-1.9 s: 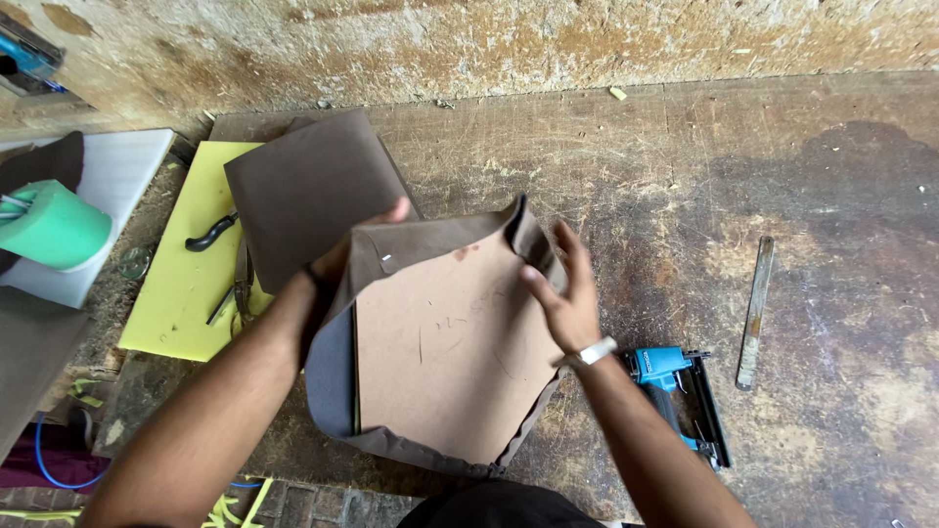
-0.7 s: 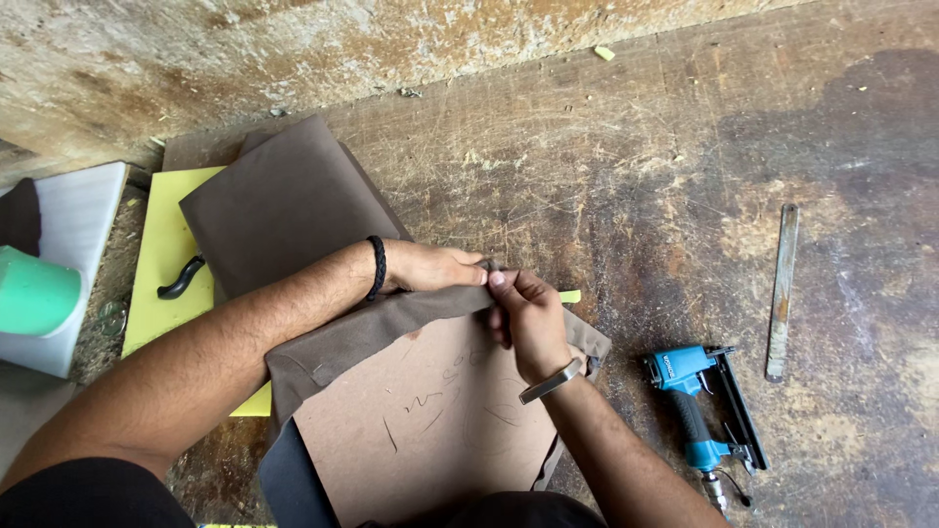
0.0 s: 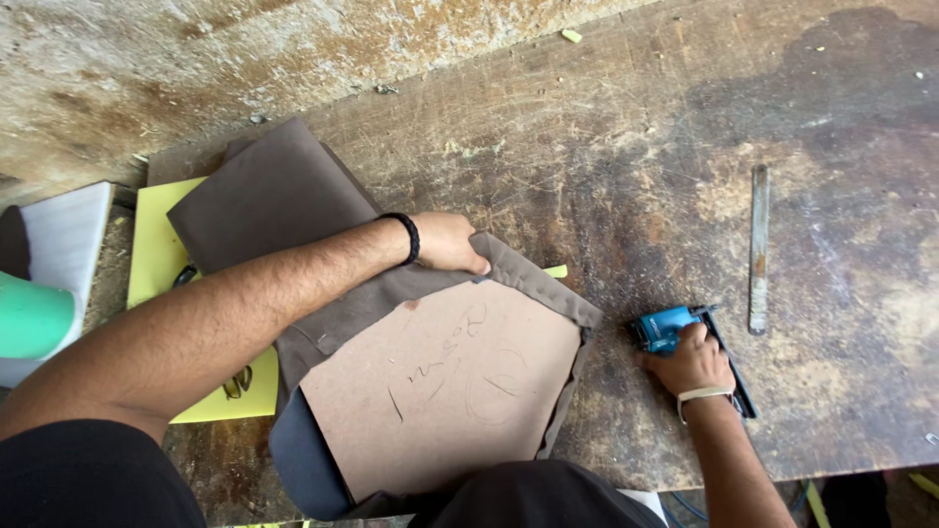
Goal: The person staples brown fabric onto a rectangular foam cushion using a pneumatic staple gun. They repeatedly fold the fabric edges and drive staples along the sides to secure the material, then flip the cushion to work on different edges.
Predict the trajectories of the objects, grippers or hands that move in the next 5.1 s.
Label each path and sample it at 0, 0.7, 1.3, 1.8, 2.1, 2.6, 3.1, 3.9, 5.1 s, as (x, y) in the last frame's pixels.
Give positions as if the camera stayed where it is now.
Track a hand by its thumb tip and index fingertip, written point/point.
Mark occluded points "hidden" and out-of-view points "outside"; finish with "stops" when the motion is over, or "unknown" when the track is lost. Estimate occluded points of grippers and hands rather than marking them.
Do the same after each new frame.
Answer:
brown fabric-covered pentagonal cushion with board backing: (433, 378) (429, 392) (421, 388) (444, 382) (435, 386) (447, 400) (443, 398) (433, 395) (406, 418)
blue pneumatic staple gun: (684, 349) (565, 294) (563, 316) (518, 394) (534, 383) (575, 351) (548, 374) (522, 419) (575, 356)
left hand: (484, 273)/(455, 261) (489, 288)/(462, 267) (446, 246)/(481, 261) (440, 278)/(469, 262) (440, 299)/(482, 245) (440, 312)/(482, 249) (467, 277)/(488, 257) (441, 265)/(471, 231) (355, 307)/(413, 237)
right hand: (638, 353)/(685, 326) (553, 314)/(563, 319) (550, 331)/(561, 336) (521, 422)/(521, 387) (532, 410)/(542, 410) (566, 365)/(569, 360) (535, 382)/(539, 372) (510, 439)/(508, 411) (555, 372)/(561, 368)

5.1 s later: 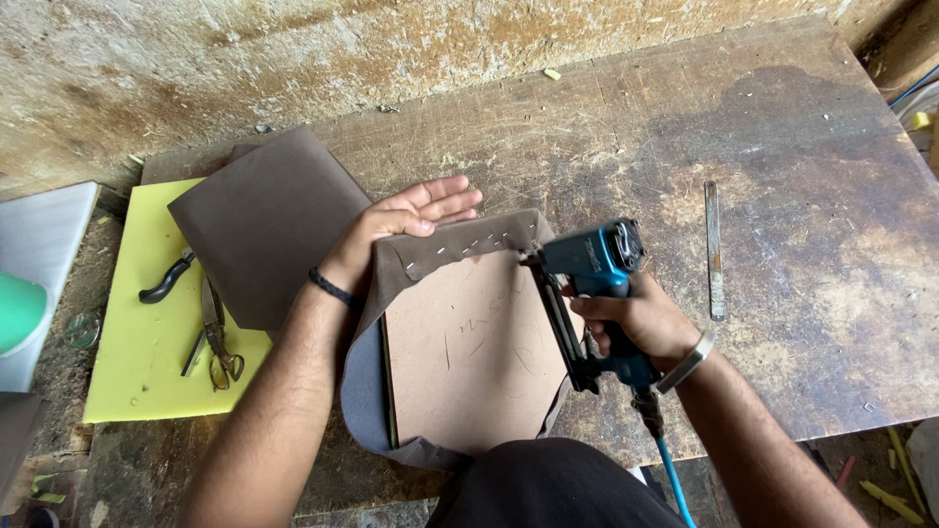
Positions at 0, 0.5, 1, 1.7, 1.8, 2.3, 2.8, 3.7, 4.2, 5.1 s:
brown fabric-covered pentagonal cushion with board backing: (458, 337) (443, 336) (442, 361) (469, 352) (475, 345) (504, 346) (515, 354) (460, 306) (411, 394) (409, 364)
blue pneumatic staple gun: (593, 293) (639, 340) (614, 368) (614, 368) (632, 362) (653, 324) (613, 323) (640, 356) (638, 346) (638, 346)
left hand: (424, 233)/(467, 185) (340, 248)/(403, 232) (398, 285)/(434, 214) (457, 274)/(457, 207) (460, 264)/(460, 198) (497, 274)/(495, 208) (503, 282)/(503, 203) (395, 337)/(386, 333) (448, 333)/(427, 306) (409, 256)/(415, 238)
right hand: (576, 309)/(579, 308) (623, 359)/(649, 322) (401, 355)/(439, 233) (509, 327)/(526, 272) (570, 338)/(605, 305) (640, 359)/(656, 341) (606, 365)/(611, 342) (624, 381)/(637, 337) (502, 315)/(486, 318) (438, 215)/(426, 268)

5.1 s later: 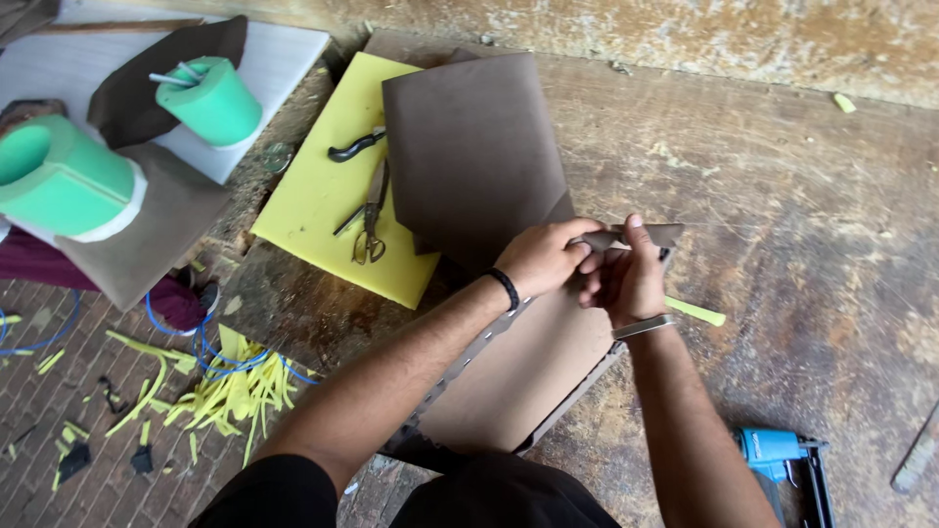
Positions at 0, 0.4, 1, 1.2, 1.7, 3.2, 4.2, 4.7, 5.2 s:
brown fabric-covered pentagonal cushion with board backing: (528, 352) (529, 345) (523, 352) (543, 349) (546, 353) (593, 397) (655, 379) (652, 381) (649, 394)
blue pneumatic staple gun: (781, 469) (781, 469) (781, 469) (781, 469) (772, 468) (764, 371) (820, 372) (907, 348) (886, 345)
left hand: (586, 247)/(601, 230) (571, 242)/(569, 229) (595, 237)/(591, 250) (593, 256)/(583, 240) (588, 263)/(586, 245) (658, 288)/(653, 269) (764, 289)/(764, 264) (741, 310)/(765, 286) (734, 317)/(758, 283)
right hand: (641, 217)/(594, 266) (601, 230)/(588, 261) (593, 251)/(582, 275) (607, 294)/(600, 296) (725, 462)/(806, 446) (737, 380)/(735, 365) (796, 394)/(787, 376) (873, 360)/(865, 343) (850, 354)/(853, 356)

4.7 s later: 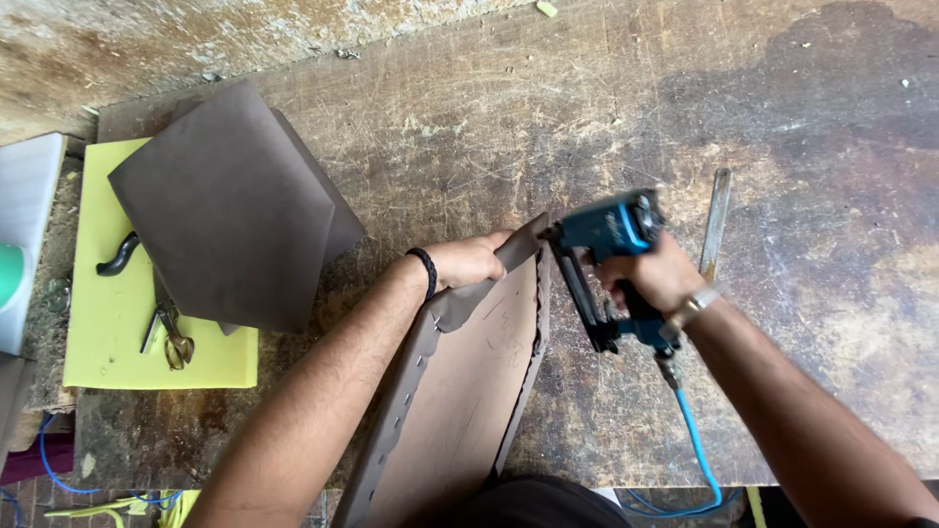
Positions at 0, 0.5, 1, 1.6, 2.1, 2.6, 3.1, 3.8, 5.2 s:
brown fabric-covered pentagonal cushion with board backing: (455, 374) (460, 386) (459, 392) (460, 422) (475, 402) (385, 378) (415, 347) (453, 351) (457, 346)
blue pneumatic staple gun: (609, 261) (593, 270) (574, 309) (572, 358) (593, 346) (665, 334) (657, 348) stops
left hand: (499, 275)/(522, 238) (498, 283)/(518, 236) (467, 305)/(466, 272) (486, 331)/(479, 266) (462, 379)/(440, 324) (418, 370)/(405, 319) (448, 391)/(435, 345) (377, 413)/(360, 388) (459, 253)/(463, 206)
right hand: (600, 278)/(596, 262) (580, 282)/(588, 280) (563, 315)/(558, 304) (556, 354)/(559, 346) (575, 347)/(582, 341) (644, 353)/(669, 309) (583, 368)/(583, 349) (516, 372)/(555, 337) (453, 258)/(470, 206)

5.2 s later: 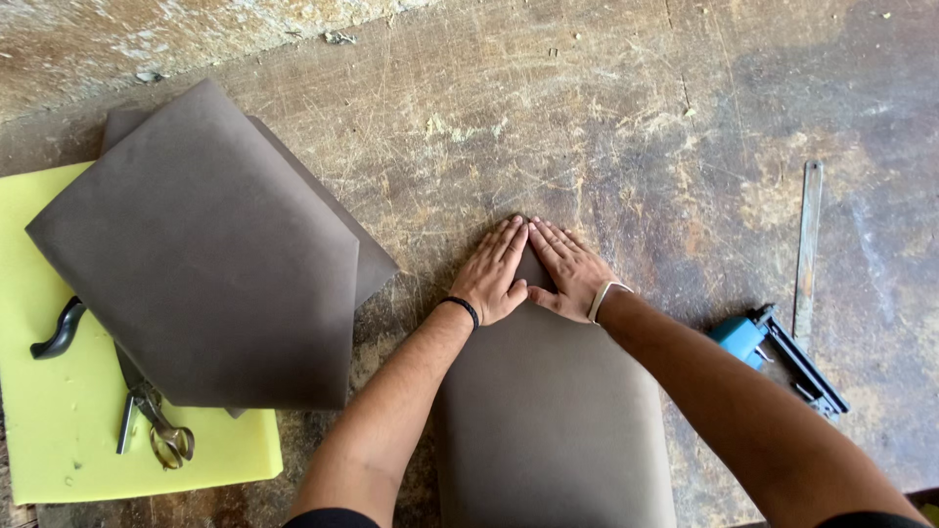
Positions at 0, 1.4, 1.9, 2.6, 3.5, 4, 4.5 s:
brown fabric-covered pentagonal cushion with board backing: (546, 396) (542, 354) (507, 374) (255, 276) (219, 229) stops
yellow foam strip: (538, 333) (538, 333) (538, 333) (538, 333) (538, 333) (538, 333) outside
left hand: (521, 280)/(519, 224) (468, 450)/(433, 415) (394, 475)/(398, 438) (308, 418)/(245, 364) (391, 495)/(376, 469) outside outside
right hand: (521, 290)/(532, 225) (648, 434)/(663, 405) (643, 423)/(633, 415) (508, 419)/(523, 382) (543, 426)/(568, 373) (512, 480)/(524, 407) outside

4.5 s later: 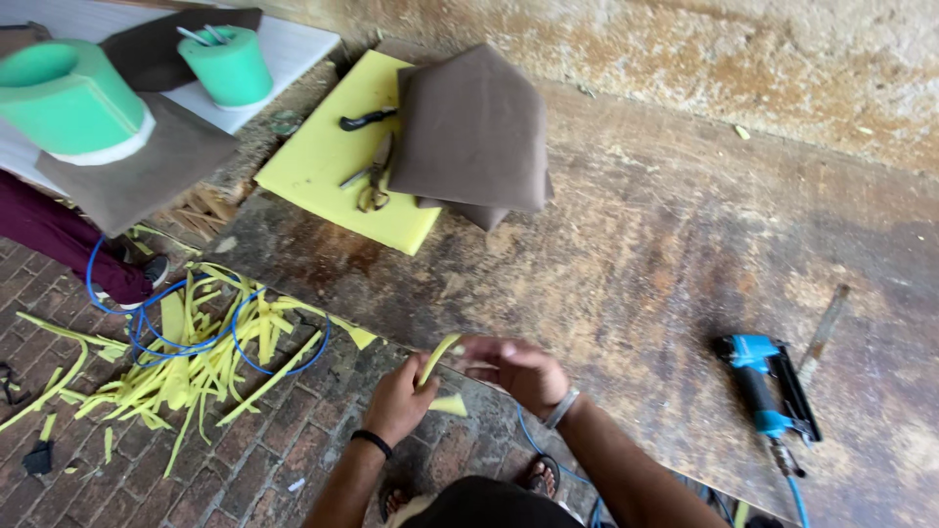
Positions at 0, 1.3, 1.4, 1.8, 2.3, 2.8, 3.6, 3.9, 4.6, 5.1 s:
yellow foam strip: (437, 359) (260, 246) (252, 232) (256, 225) stops
cushion with loose brown fabric: (159, 44) (159, 44) (159, 44) (159, 44) (159, 44) (226, 94) (223, 71) (180, 23) outside (346, 137)
left hand: (435, 381)/(427, 363) (241, 244)/(254, 248) (235, 221)/(237, 224) (222, 138)/(233, 141) (188, 38)/(184, 31) (203, 113)/(200, 121) (171, 67)/(190, 85) (150, 2)/(155, 17) outside (289, 112)/(323, 120)
right hand: (503, 349)/(464, 342) (294, 225)/(294, 235) (303, 203)/(301, 214) (309, 154)/(314, 162) (268, 160)/(288, 152) (258, 202)/(278, 179) (283, 218)/(294, 210) (248, 184)/(262, 175) (212, 154)/(238, 143) (323, 280)/(372, 277)

